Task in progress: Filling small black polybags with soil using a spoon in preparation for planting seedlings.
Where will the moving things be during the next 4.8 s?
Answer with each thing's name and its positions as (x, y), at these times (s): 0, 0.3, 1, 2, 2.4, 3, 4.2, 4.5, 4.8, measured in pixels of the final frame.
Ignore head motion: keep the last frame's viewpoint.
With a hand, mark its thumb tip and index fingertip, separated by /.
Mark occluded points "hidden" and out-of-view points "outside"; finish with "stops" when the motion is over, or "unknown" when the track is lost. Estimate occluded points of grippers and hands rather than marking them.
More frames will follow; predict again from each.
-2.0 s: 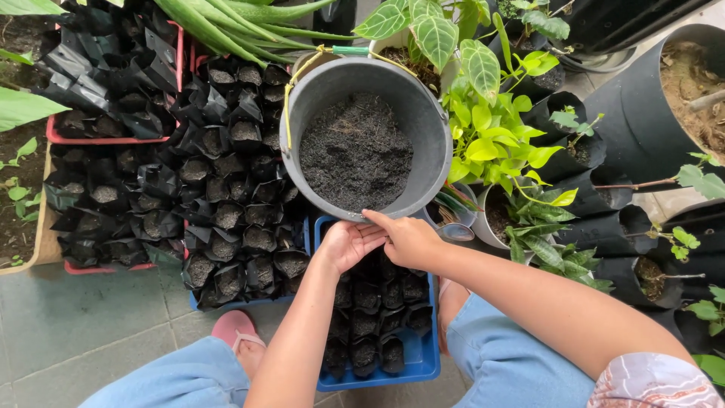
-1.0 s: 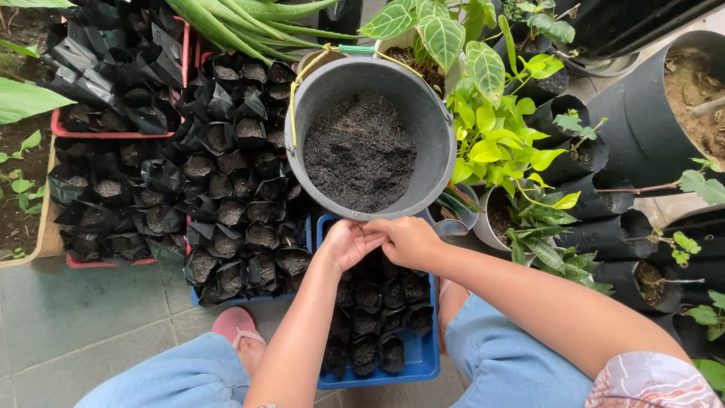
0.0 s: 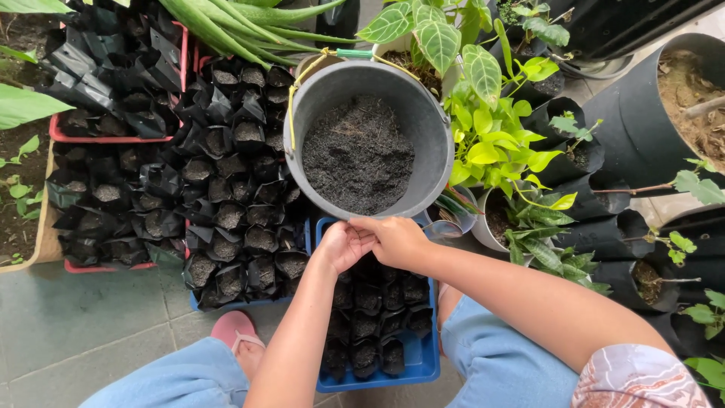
metal spoon: (444, 228) (444, 228) (444, 228) (444, 228) (444, 228) (444, 228) (440, 243) (452, 251) (449, 245)
left hand: (356, 214)/(374, 219) (359, 216)/(377, 221) (344, 189)/(330, 211) (269, 50)/(270, 55) (291, 17)/(304, 39) (339, 16)/(326, 39) (340, 132)/(338, 138) (326, 272)/(329, 272) (343, 278)/(341, 281)
right hand: (376, 241)/(352, 221) (380, 252)/(365, 246) (418, 250)/(413, 243) (400, 229)/(402, 221) (398, 221)/(399, 212) (394, 234)/(396, 224) (464, 274)/(446, 272) (484, 279)/(464, 273) (489, 275)/(471, 266)

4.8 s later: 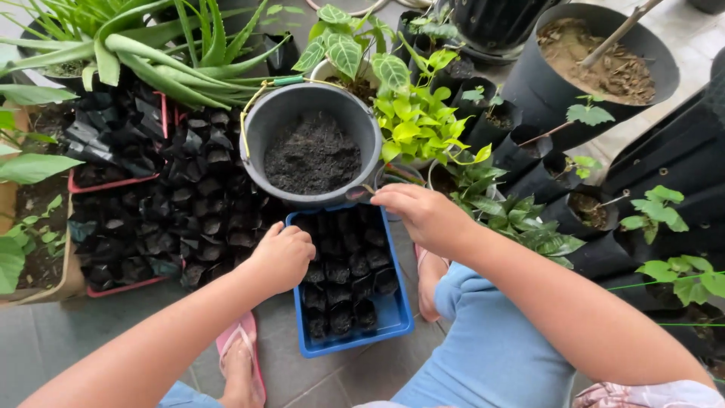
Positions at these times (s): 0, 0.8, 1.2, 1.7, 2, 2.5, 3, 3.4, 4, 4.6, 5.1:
metal spoon: (361, 193) (312, 171) (305, 170) (298, 168) (320, 201) (297, 160) (304, 202) (349, 200) (327, 155) (355, 184) (343, 164)
left hand: (306, 258)/(306, 262) (231, 270)/(230, 256) (229, 266)/(235, 252) (232, 268)/(239, 255) (263, 238)/(264, 216) (278, 237)/(279, 198) (267, 243)/(277, 199) stops
right hand: (390, 205)/(374, 200) (312, 161)/(305, 160) (337, 177)/(332, 185) (315, 156)/(295, 154) (324, 174)/(323, 181) (308, 144)/(297, 143) (313, 178)/(304, 183) (357, 166)/(346, 172) (338, 144)/(330, 144) (356, 157)/(358, 161) (353, 139)/(345, 141)

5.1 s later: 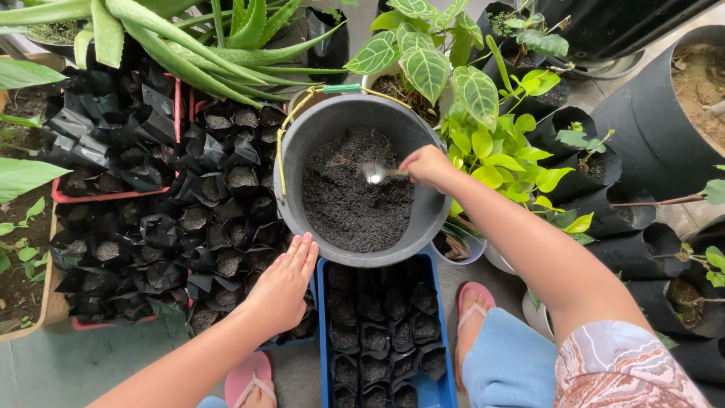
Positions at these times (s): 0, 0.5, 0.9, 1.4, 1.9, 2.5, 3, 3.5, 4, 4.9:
metal spoon: (381, 173) (400, 142) (390, 165) (378, 192) (349, 158) (334, 188) (337, 136) (337, 201) (366, 187) (369, 220)
right hand: (412, 170)/(401, 169) (428, 156)/(420, 151) (419, 187)/(420, 194) (416, 191)/(397, 196) (384, 168)/(373, 169) (361, 186)/(351, 191) (366, 154)/(352, 146) (355, 195)/(349, 200) (404, 187)/(386, 190) (402, 217)/(388, 219)

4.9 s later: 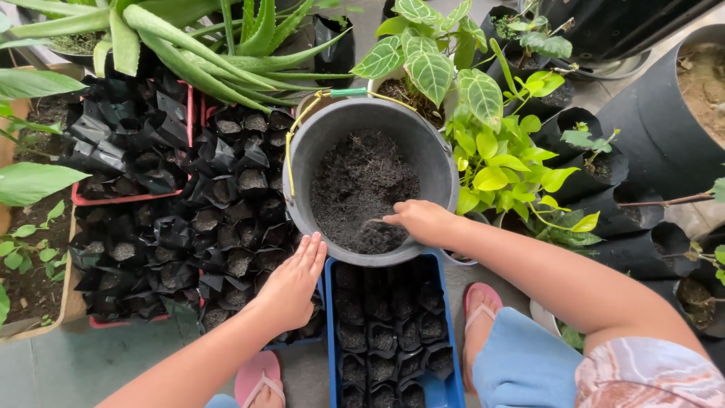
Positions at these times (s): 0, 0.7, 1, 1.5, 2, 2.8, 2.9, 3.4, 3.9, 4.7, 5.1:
metal spoon: (375, 222) (395, 219) (389, 226) (394, 216) (394, 216) (394, 216) (394, 216) (394, 216) hidden hidden hidden
small empty black polybag: hidden hidden hidden hidden hidden hidden hidden hidden hidden (408, 259) (422, 293)
left hand: (304, 304)/(322, 246) (301, 306)/(322, 247) (300, 304)/(320, 245) (321, 253)/(296, 266) (309, 257)/(325, 244) (307, 273)/(318, 265) (308, 276)/(319, 268) (309, 279)/(319, 271) (305, 277)/(315, 270) (393, 284)/(391, 248) (401, 300)/(401, 265)
right hand: (407, 218)/(393, 220) (433, 216)/(416, 218) (400, 228)/(402, 221) (448, 205)/(439, 201) (454, 244)/(451, 244) (441, 250)/(445, 247) (440, 247)/(444, 249) (457, 233)/(453, 230) (462, 235)/(466, 231) (436, 251)/(429, 240) (448, 286)/(449, 262)

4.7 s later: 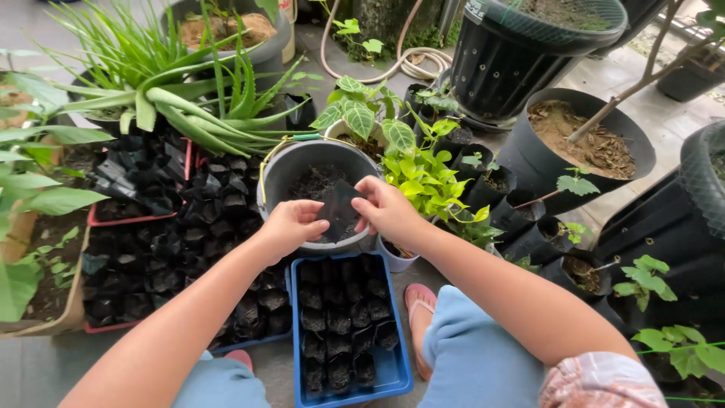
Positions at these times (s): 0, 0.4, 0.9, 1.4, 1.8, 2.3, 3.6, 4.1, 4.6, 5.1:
small empty black polybag: (339, 211) (347, 229) (333, 249) (338, 246) (347, 243) (346, 241) (338, 250) (341, 237) (338, 237) (333, 253)
left hand: (329, 226)/(330, 210) (332, 230)/(334, 214) (328, 244)/(329, 227) (336, 233)/(327, 220) (348, 235)/(331, 224) (342, 243)/(330, 240) (333, 241)/(331, 235) (344, 245)/(330, 239) (331, 236)/(333, 238) (330, 261)/(326, 261)
right hand: (354, 201)/(351, 197) (364, 225)/(363, 208) (343, 236)/(346, 217) (329, 252)/(343, 236) (335, 249)/(342, 228) (346, 239)/(338, 223) (337, 240)/(342, 240) (343, 235)/(343, 239) (341, 235)/(343, 239) (337, 254)/(338, 257)

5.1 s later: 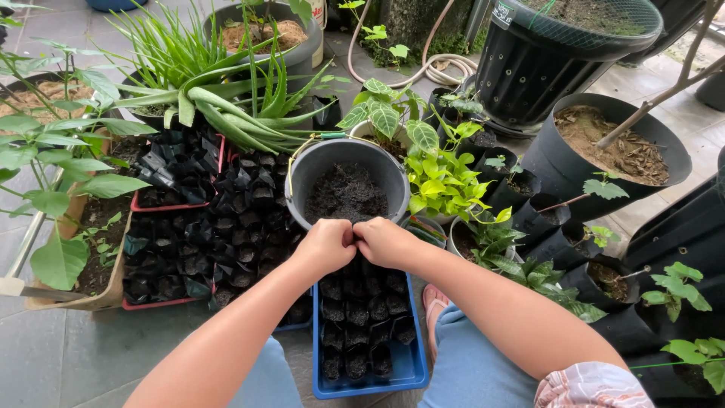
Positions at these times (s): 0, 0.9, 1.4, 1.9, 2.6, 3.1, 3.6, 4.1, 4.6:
small empty black polybag: (355, 240) (353, 239) (352, 244) (354, 244) hidden hidden hidden hidden (356, 224)
left hand: (352, 248)/(347, 247) (346, 249)/(347, 237) (347, 253)/(349, 245) (351, 252)/(348, 246) (350, 252)/(347, 255) (353, 251)/(348, 251) (345, 244)/(346, 244) (350, 241)/(351, 244) (335, 230)/(337, 234)
right hand: (359, 242)/(359, 245) (370, 245)/(373, 246) (364, 245)/(357, 246) (369, 248)/(365, 248) (366, 244)/(367, 247) (364, 243)/(366, 243) (366, 231)/(362, 241) (365, 230)/(368, 238) (364, 228)/(366, 228)

